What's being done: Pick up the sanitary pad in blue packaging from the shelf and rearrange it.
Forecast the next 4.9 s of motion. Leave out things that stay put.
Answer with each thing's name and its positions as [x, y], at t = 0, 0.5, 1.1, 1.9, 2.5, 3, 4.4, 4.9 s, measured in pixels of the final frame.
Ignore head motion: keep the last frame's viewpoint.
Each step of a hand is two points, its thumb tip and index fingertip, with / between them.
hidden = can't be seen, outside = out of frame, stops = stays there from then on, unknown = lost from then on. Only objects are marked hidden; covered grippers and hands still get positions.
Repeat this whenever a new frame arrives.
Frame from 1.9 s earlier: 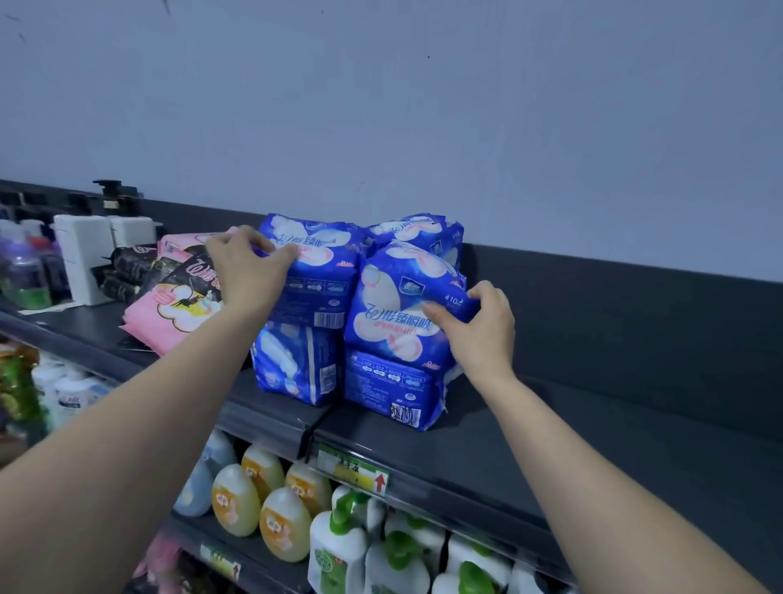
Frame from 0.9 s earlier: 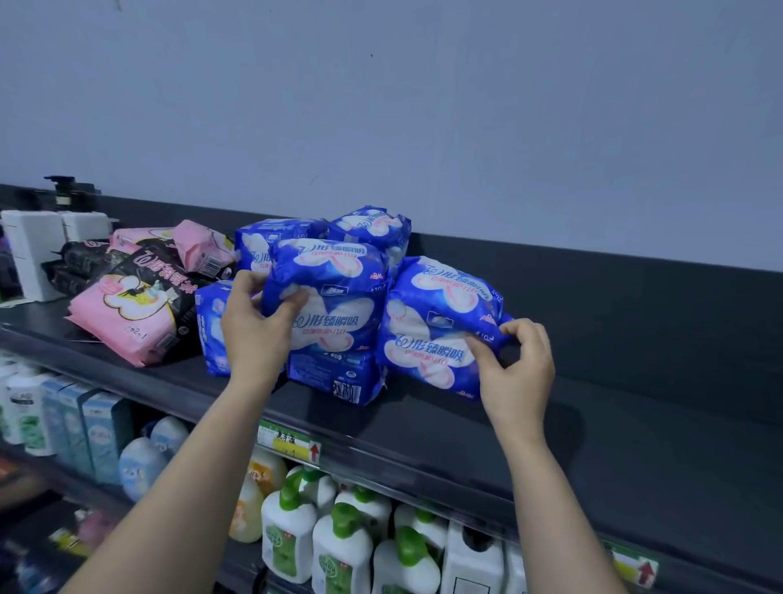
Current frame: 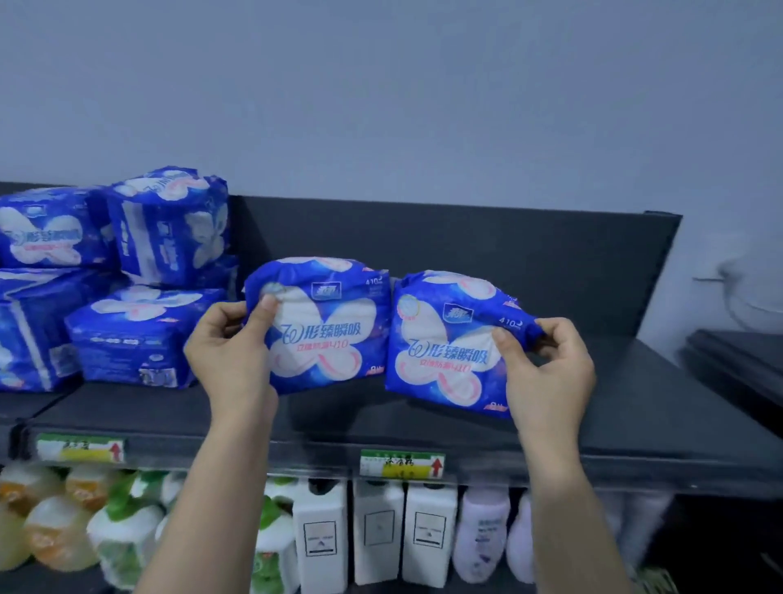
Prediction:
blue sanitary pad pack: [321, 323] [528, 440] hidden hidden hidden hidden hidden hidden
blue sanitary pad pack: [455, 343] [718, 487] hidden hidden hidden hidden hidden hidden
left hand: [266, 291]/[257, 314] [444, 332]/[429, 353] outside unknown
right hand: [501, 331]/[521, 337] outside unknown

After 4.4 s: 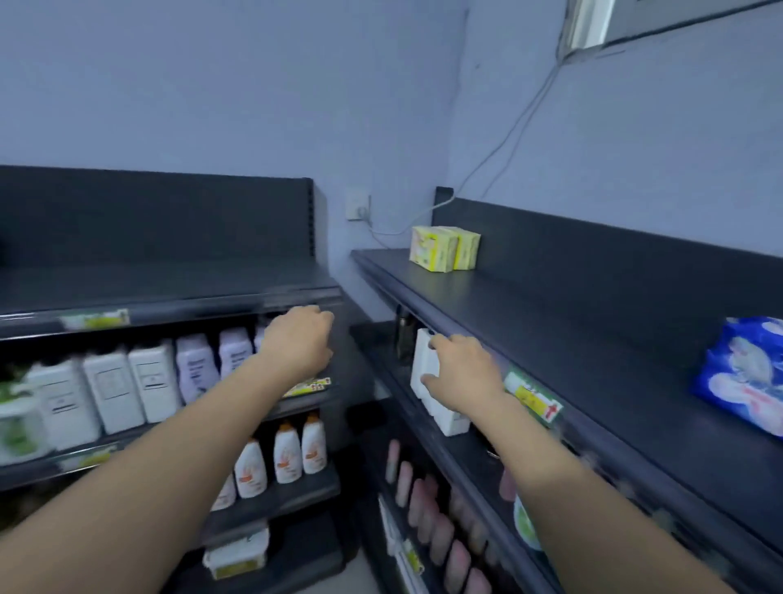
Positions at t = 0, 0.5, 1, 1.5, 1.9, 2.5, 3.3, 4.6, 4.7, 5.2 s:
left hand: [325, 345]/[324, 326] [31, 335]/[27, 319] outside outside outside outside outside outside outside outside
right hand: [421, 369]/[432, 344] [182, 337]/[182, 314] outside outside outside outside outside outside outside [11, 250]/[15, 257]

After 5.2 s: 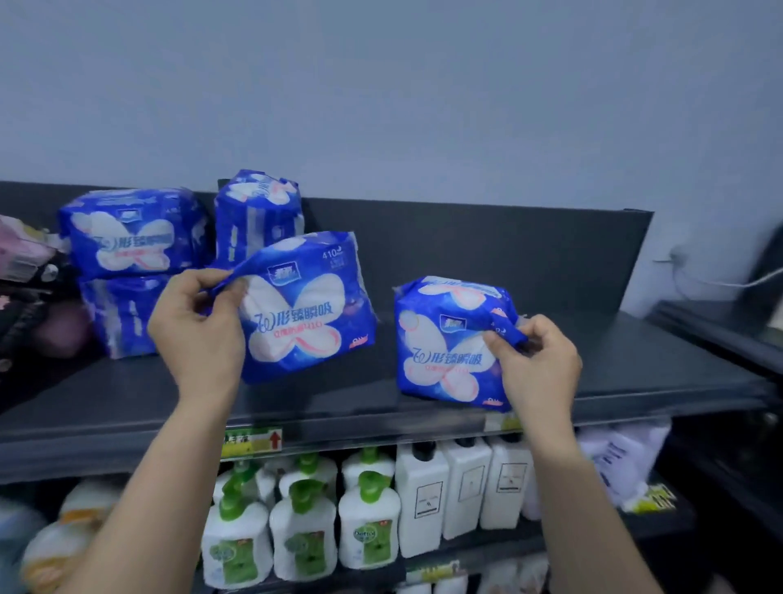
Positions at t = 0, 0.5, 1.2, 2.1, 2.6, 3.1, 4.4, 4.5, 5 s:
blue sanitary pad pack: [300, 306] [538, 352] outside hidden hidden hidden hidden hidden hidden
blue sanitary pad pack: [456, 343] [744, 397] outside hidden hidden hidden hidden hidden hidden
left hand: [235, 278]/[232, 277] [476, 303]/[482, 300] outside outside unknown
right hand: [487, 333]/[512, 350] outside unknown

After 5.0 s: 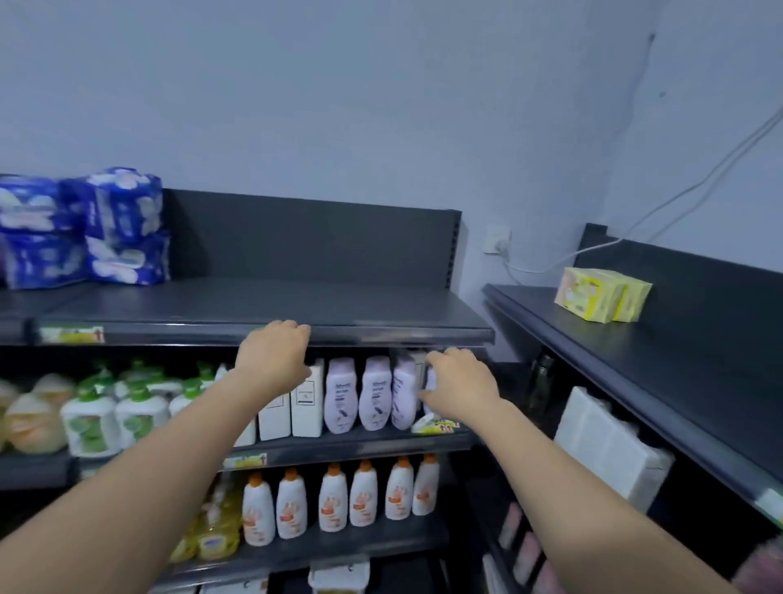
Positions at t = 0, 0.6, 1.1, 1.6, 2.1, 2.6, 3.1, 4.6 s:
blue sanitary pad pack: [124, 203] [124, 203] [124, 203] [115, 204] [148, 228] [166, 243] [159, 267] [175, 270]
left hand: [307, 360]/[304, 335] [88, 321]/[79, 295] [59, 275]/[45, 257] [71, 243]/[58, 224] [94, 215]/[103, 212] [116, 254]/[114, 234] [125, 236]/[137, 252] [120, 253]/[127, 228]
right hand: [422, 387]/[428, 362] [186, 327]/[205, 305] [134, 274]/[147, 256] [107, 216]/[113, 192] [170, 205]/[182, 223] [192, 232]/[196, 234] [185, 249]/[187, 243] [187, 262]/[191, 241]

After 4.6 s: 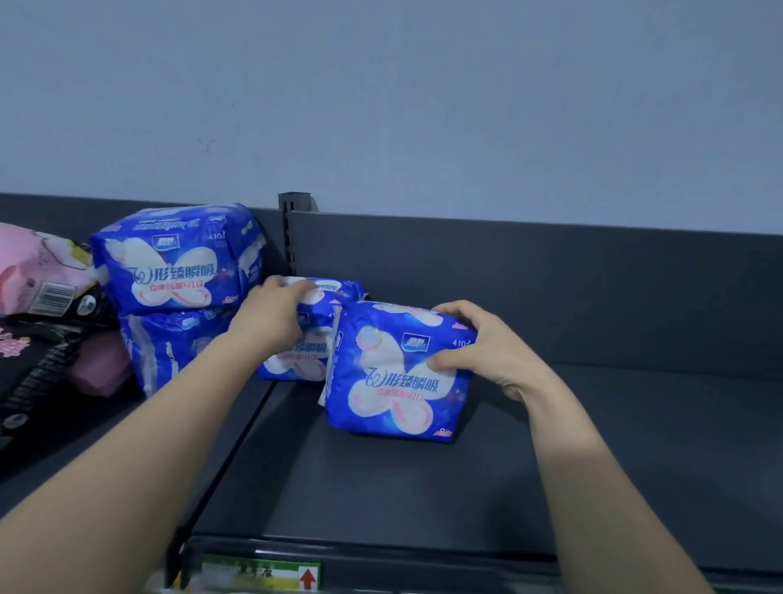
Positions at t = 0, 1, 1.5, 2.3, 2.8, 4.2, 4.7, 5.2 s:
blue sanitary pad pack: [398, 371] [453, 375] outside hidden hidden hidden hidden hidden
blue sanitary pad pack: [312, 331] [350, 326] [544, 347] hidden hidden hidden hidden hidden
left hand: [301, 330]/[308, 283] [322, 290]/[311, 296] [499, 296]/[483, 306] unknown
right hand: [432, 367]/[432, 321] [501, 363]/[550, 375] outside unknown

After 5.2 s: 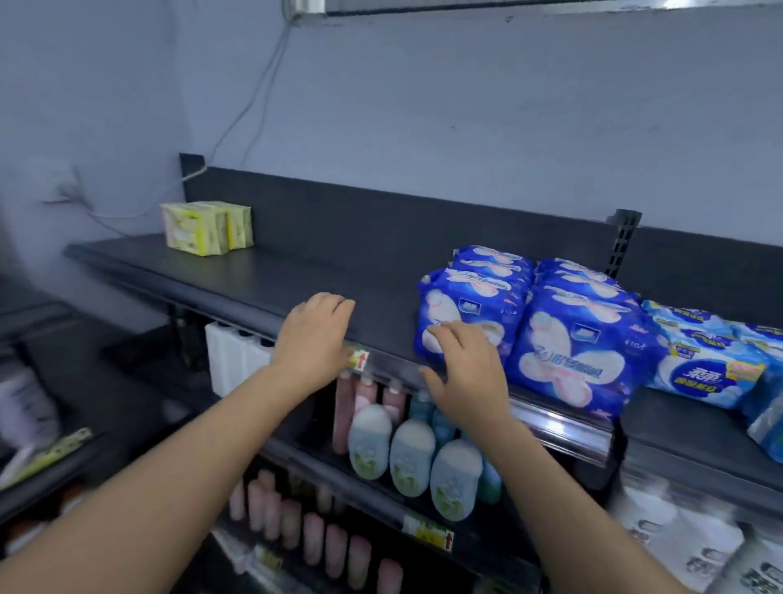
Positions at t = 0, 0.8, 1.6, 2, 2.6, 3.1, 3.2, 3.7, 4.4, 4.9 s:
left hand: [351, 343]/[351, 299] outside unknown
right hand: [423, 379]/[432, 339] outside unknown

